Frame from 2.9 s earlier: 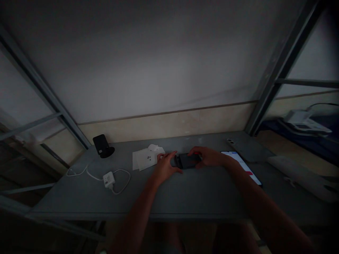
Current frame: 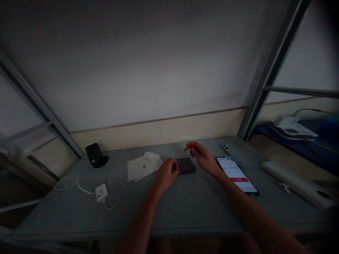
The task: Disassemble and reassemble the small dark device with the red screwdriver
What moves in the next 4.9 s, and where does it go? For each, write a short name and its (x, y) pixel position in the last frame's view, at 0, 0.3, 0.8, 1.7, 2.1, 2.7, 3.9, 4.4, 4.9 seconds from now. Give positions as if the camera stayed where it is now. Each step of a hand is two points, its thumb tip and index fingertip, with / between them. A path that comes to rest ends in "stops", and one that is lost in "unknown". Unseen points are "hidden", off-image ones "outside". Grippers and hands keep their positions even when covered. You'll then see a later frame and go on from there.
red screwdriver: (190, 147) hidden hidden (183, 137) (184, 142) (182, 144) (179, 145) stops
left hand: (177, 167)/(178, 167) (174, 165)/(176, 166) (173, 159)/(174, 158) (173, 152)/(173, 152) (178, 158)/(178, 157) (177, 157)/(177, 157) (175, 156)/(177, 156) stops
right hand: (191, 149)/(186, 147) (189, 178)/(182, 160) (187, 156)/(186, 161) (184, 137)/(180, 134) (185, 141)/(185, 137) (182, 144)/(181, 139) (179, 146)/(177, 141) (179, 147)/(176, 142) (178, 148)/(174, 144)

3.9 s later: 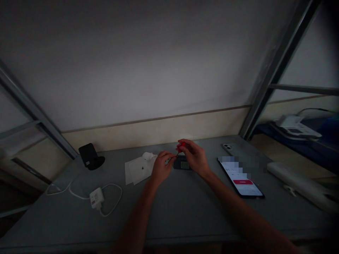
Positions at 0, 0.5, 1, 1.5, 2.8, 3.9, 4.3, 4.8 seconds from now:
red screwdriver: (181, 147) (180, 147) (179, 148) (176, 146) (201, 141) (197, 142) (198, 138) (210, 138)
left hand: (176, 158)/(178, 158) (174, 159)/(178, 158) (174, 159)/(178, 159) (174, 159)/(177, 158) (143, 155)/(146, 153) (143, 159)/(144, 163) (165, 147)/(166, 153) (197, 145)/(196, 148)
right hand: (181, 148)/(179, 143) (181, 148)/(178, 143) (180, 150)/(176, 146) (175, 147)/(171, 142) (200, 135)/(195, 132) (197, 136)/(193, 134) (202, 132)/(200, 129) (217, 134)/(218, 133)

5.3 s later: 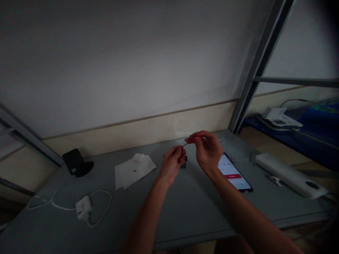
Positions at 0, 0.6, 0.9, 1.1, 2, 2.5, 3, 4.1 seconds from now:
red screwdriver: (192, 140) (190, 142) (190, 141) (191, 139) (183, 143) (182, 144) stops
left hand: (183, 147)/(184, 150) (182, 147)/(184, 152) (183, 147)/(185, 153) (184, 150)/(186, 152) (182, 157)/(185, 159) stops
right hand: (196, 138)/(197, 137) (191, 140)/(192, 138) (188, 141)/(188, 137) (189, 140)/(190, 135) (181, 144)/(179, 139) (181, 146)/(178, 141) (182, 147)/(177, 144) (180, 147)/(177, 143)

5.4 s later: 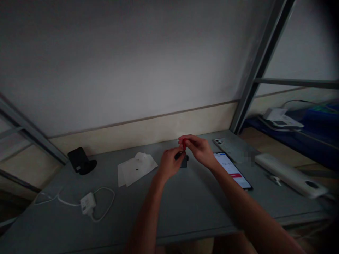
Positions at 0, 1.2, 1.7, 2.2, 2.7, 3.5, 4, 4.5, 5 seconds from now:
small dark device: (183, 162) (177, 161) (177, 164) (173, 164) (177, 161) stops
red screwdriver: (184, 143) (193, 139) hidden hidden hidden (182, 144) (180, 146) stops
left hand: (186, 154)/(187, 154) (153, 156)/(156, 154) (137, 170)/(138, 171) (136, 171)/(137, 172) (164, 162)/(164, 163) (176, 160)/(176, 159) stops
right hand: (184, 142)/(181, 141) (192, 138)/(188, 138) (180, 156)/(179, 157) (171, 168)/(168, 154) (179, 150)/(184, 154) (183, 143)/(178, 140) (180, 147)/(176, 144) stops

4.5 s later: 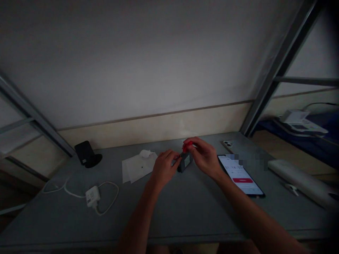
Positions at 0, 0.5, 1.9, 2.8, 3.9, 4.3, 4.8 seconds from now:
right hand: (188, 147)/(184, 144) (187, 148)/(183, 145) (183, 149)/(179, 144) (185, 146)/(179, 143) (181, 148)/(176, 144) (182, 145)/(174, 141) (181, 145)/(176, 141)

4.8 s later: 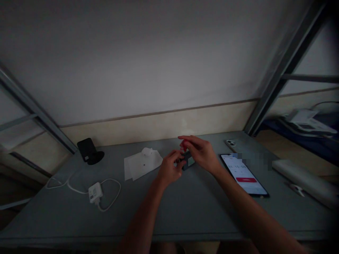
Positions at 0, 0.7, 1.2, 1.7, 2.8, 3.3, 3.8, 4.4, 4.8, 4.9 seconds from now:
small dark device: (189, 162) (189, 162) (189, 161) (190, 160) (190, 160) (196, 160) (197, 161) stops
red screwdriver: (185, 145) (185, 143) (188, 141) (200, 139) (207, 138) (207, 135) (206, 135) stops
left hand: (186, 162)/(185, 161) (183, 161)/(186, 161) (182, 161)/(186, 160) (153, 154)/(156, 152) (166, 147)/(168, 149) (195, 150)/(197, 153) (196, 150)/(198, 152) (197, 152)/(200, 155) (197, 155)/(201, 157) (197, 156)/(201, 157)
right hand: (184, 143)/(179, 139) (180, 145)/(182, 140) (183, 143)/(188, 141) (203, 133)/(201, 132) (213, 129)/(210, 128) (211, 131)/(208, 129) (205, 134)/(204, 130) (199, 138)/(202, 135) stops

